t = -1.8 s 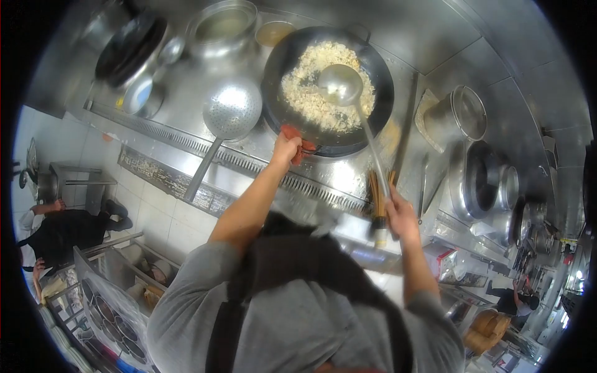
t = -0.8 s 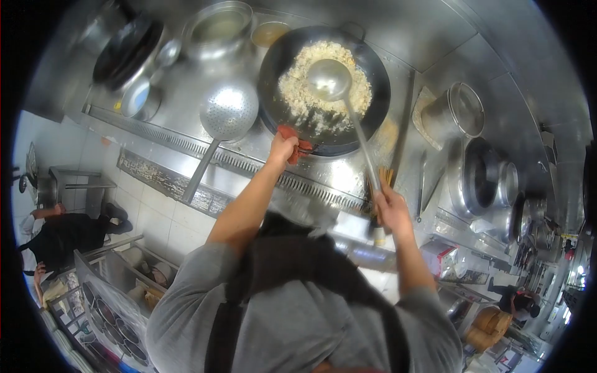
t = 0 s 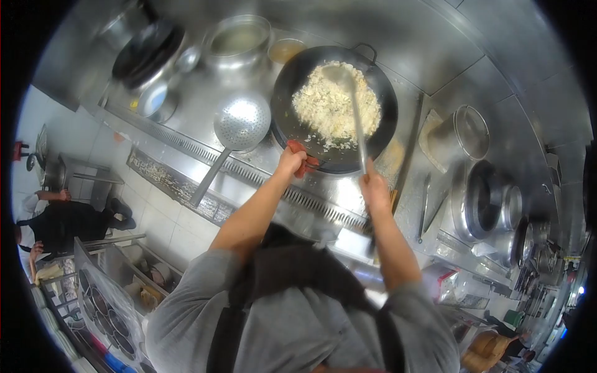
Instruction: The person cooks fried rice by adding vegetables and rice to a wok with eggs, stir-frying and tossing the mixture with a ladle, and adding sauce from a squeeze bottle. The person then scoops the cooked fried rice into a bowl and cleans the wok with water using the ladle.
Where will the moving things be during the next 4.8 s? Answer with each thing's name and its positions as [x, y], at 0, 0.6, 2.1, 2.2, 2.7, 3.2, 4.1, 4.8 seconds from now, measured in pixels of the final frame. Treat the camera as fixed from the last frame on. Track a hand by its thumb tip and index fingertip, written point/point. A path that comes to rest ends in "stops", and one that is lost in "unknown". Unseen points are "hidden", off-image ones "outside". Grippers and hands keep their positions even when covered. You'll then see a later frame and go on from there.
black wok: [334, 110] [319, 132] [334, 109] [333, 108] [332, 102] [333, 103] stops
long metal ladle with wooden grip: [356, 112] [368, 196] [380, 155] [387, 142] [362, 85] [365, 75] [385, 88] [398, 111]
red cloth: [301, 158] [292, 194] [304, 162] stops
egg fried rice: [336, 103] [312, 152] [328, 103] [328, 99] [333, 80] [333, 87] [330, 94] [337, 92]
left hand: [306, 153]/[309, 147] [297, 187]/[299, 183] [305, 160]/[306, 151] stops
right hand: [367, 177]/[371, 158] [415, 265]/[417, 243] [413, 213]/[413, 196] [429, 190]/[430, 177] [392, 66]/[397, 74] [386, 46]/[391, 54] [413, 64]/[416, 71] [432, 91]/[436, 100]

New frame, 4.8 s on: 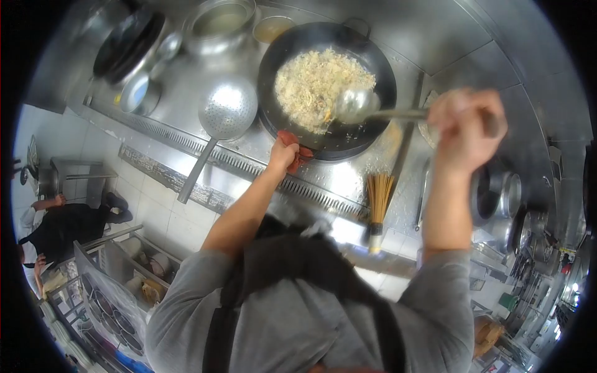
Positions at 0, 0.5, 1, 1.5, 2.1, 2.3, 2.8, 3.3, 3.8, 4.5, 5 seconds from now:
black wok: [327, 89] [325, 88] [325, 87] [303, 122] [325, 108] [304, 141] [311, 113] [322, 90] stops
long metal ladle with wooden grip: [399, 114] [362, 103] [403, 78] [405, 130] [359, 129] [400, 127] [418, 101] [351, 70] [369, 62] [348, 59] [356, 79]
red cloth: [294, 150] [294, 150] [294, 149] [278, 197] [291, 170] [268, 225] [277, 184] [294, 151] stops
egg fried rice: [322, 89] [317, 87] [315, 82] [284, 133] [310, 130] [326, 104] [314, 95] [308, 79] [311, 77] [312, 79] [304, 85]
left hand: [297, 146]/[297, 137] [295, 146]/[294, 139] [296, 144]/[294, 138] [285, 183]/[286, 174] [291, 169]/[290, 165] [273, 211]/[278, 200] [283, 178]/[285, 164] [295, 149]/[295, 139] stops
right hand: [445, 91]/[449, 103] [390, 89]/[396, 100] [464, 61]/[467, 75] outside/[503, 15] [424, 31]/[430, 53] [481, 34]/[484, 61] [537, 64]/[532, 81] [357, 35]/[368, 45] [398, 8]/[406, 22] [375, 21]/[380, 32] [407, 62]/[411, 74]

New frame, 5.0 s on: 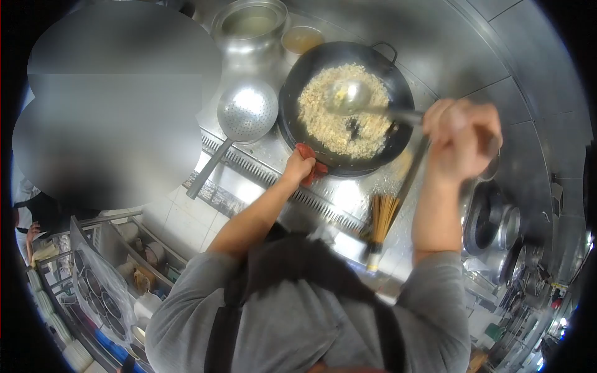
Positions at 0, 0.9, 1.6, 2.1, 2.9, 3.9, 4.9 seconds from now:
black wok: [346, 107] [323, 146] [343, 132] [341, 130] [350, 114] stops
long metal ladle with wooden grip: [392, 113] [438, 170] [371, 164] [394, 150] [409, 93] [342, 129] [359, 151]
red cloth: [311, 163] [290, 216] [302, 190] [303, 196] [286, 180] [222, 258] [206, 260]
egg fried rice: [343, 110] [329, 142] [339, 125] [343, 116] [345, 109] [331, 120] [361, 149]
left hand: [308, 160]/[309, 152] [299, 205]/[303, 196] [300, 193]/[303, 186] [305, 192]/[309, 182] [286, 166]/[288, 170] [224, 252]/[224, 252] [207, 256]/[207, 258]
right hand: [439, 106]/[440, 116] [544, 54]/[547, 83] [440, 92]/[446, 109] [450, 95]/[453, 108] [423, 63]/[430, 78] [367, 93]/[369, 107] [414, 127]/[412, 142]

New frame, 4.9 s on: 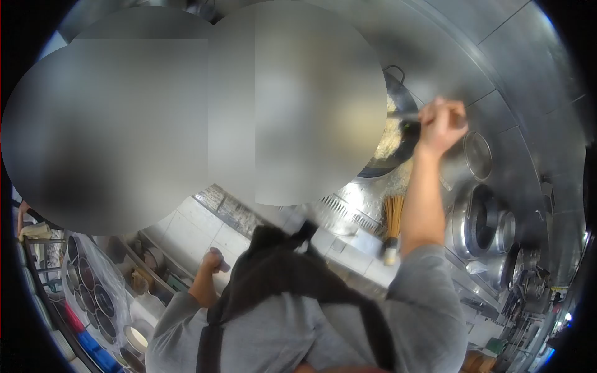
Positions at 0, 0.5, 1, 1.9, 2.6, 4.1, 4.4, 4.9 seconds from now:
black wok: [387, 126] [387, 126] [387, 126] [387, 126] [387, 126] [372, 133] [376, 143] [376, 138]
long metal ladle with wooden grip: [406, 116] [382, 130] [364, 182] [382, 172] [390, 156] [403, 191] [394, 202] [399, 187]
red cloth: [219, 260] hidden hidden outside [235, 360] [341, 159] [342, 176] [344, 176]
egg fried rice: [388, 138] [360, 129] [360, 129] [360, 129] [366, 129] [373, 141] [364, 154] [374, 147]
left hand: [221, 256]/[221, 258] [220, 276]/[217, 270] [247, 335]/[247, 333] outside [238, 357]/[237, 356] [345, 155]/[346, 151] [343, 168]/[344, 169] [345, 171]/[344, 169]
right hand: [438, 98]/[438, 108] [433, 111]/[436, 107] [371, 215]/[374, 208] [376, 209]/[381, 198] [384, 189]/[395, 180] [412, 257]/[419, 243] [430, 266]/[430, 249] [426, 257]/[430, 239]

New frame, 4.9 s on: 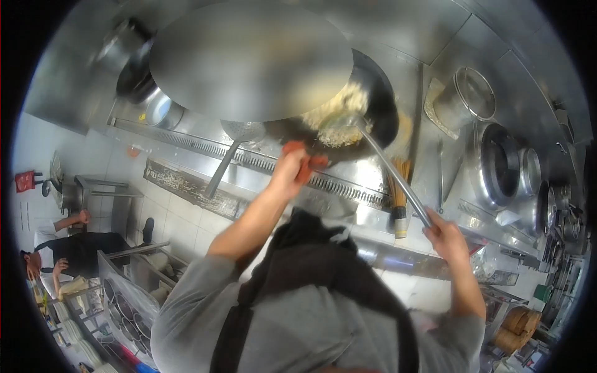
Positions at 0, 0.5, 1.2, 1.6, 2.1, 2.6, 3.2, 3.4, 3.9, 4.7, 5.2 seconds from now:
black wok: [336, 107] [340, 104] [337, 92] [338, 93] [339, 95] [339, 93] [345, 104] [324, 126] [322, 111] [335, 116] [366, 240]
long metal ladle with wooden grip: [378, 154] [416, 73] [342, 93] [352, 106] [362, 94] [343, 103] [369, 148] [375, 136] [373, 125] [341, 188] [350, 330]
red cloth: [304, 160] [307, 138] [309, 137] [308, 137] [308, 137] [308, 137] [308, 150] [295, 195] [294, 177] [288, 161] [294, 264]
egg fried rice: [339, 117] [342, 94] [328, 88] [334, 90] [334, 96] [338, 92] [325, 121] [340, 92] [332, 90] [334, 130] [367, 277]
left hand: [305, 154]/[302, 152] [309, 136]/[308, 125] [308, 135]/[308, 126] [309, 134]/[310, 125] [310, 134]/[311, 126] [311, 133]/[312, 126] [310, 145]/[314, 139] [298, 190]/[303, 178] [297, 168]/[299, 160] [290, 159]/[294, 148] [296, 266]/[311, 254]
right hand: [427, 229]/[428, 206] [425, 183]/[434, 161] [363, 144]/[365, 133] [371, 156]/[372, 148] [380, 155]/[385, 142] [369, 161]/[367, 136] [412, 206]/[413, 188] [399, 196]/[402, 172] [403, 196]/[406, 174] [342, 241]/[348, 223] [320, 367]/[332, 350]

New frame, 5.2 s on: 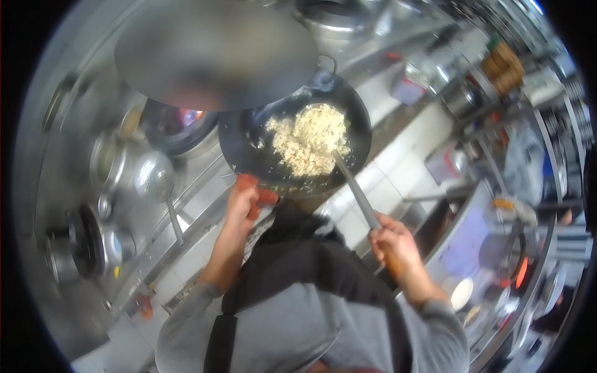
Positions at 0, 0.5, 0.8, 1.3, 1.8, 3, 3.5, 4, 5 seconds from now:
black wok: [296, 136] [339, 151] [379, 172] [385, 173] [361, 151] [331, 92] [302, 146] [301, 113] [329, 146]
long metal ladle with wooden grip: [349, 177] [364, 207] [421, 249] [419, 274] [422, 238] [389, 132] [312, 181] [348, 160] [405, 259]
red cloth: [255, 195] [274, 169] [316, 170] [323, 171] [304, 161] [275, 154] [264, 168] [268, 153] [283, 159]
egg fried rice: [311, 140] [356, 159] [384, 184] [389, 187] [369, 162] [339, 68] [303, 141] [344, 117] [437, 204]
left hand: [254, 193]/[257, 176] [275, 167]/[283, 159] [318, 168]/[328, 161] [328, 169]/[337, 163] [306, 158]/[315, 150] [276, 151]/[277, 138] [266, 164]/[269, 158] [270, 153]/[271, 142] [286, 155]/[290, 149]
right hand: [377, 233]/[370, 213] [354, 254]/[360, 236] [389, 304]/[402, 291] [371, 299]/[392, 297] [355, 285]/[374, 282] [365, 199]/[382, 181] [320, 223]/[322, 215] [347, 217]/[353, 203] [368, 308]/[384, 295]

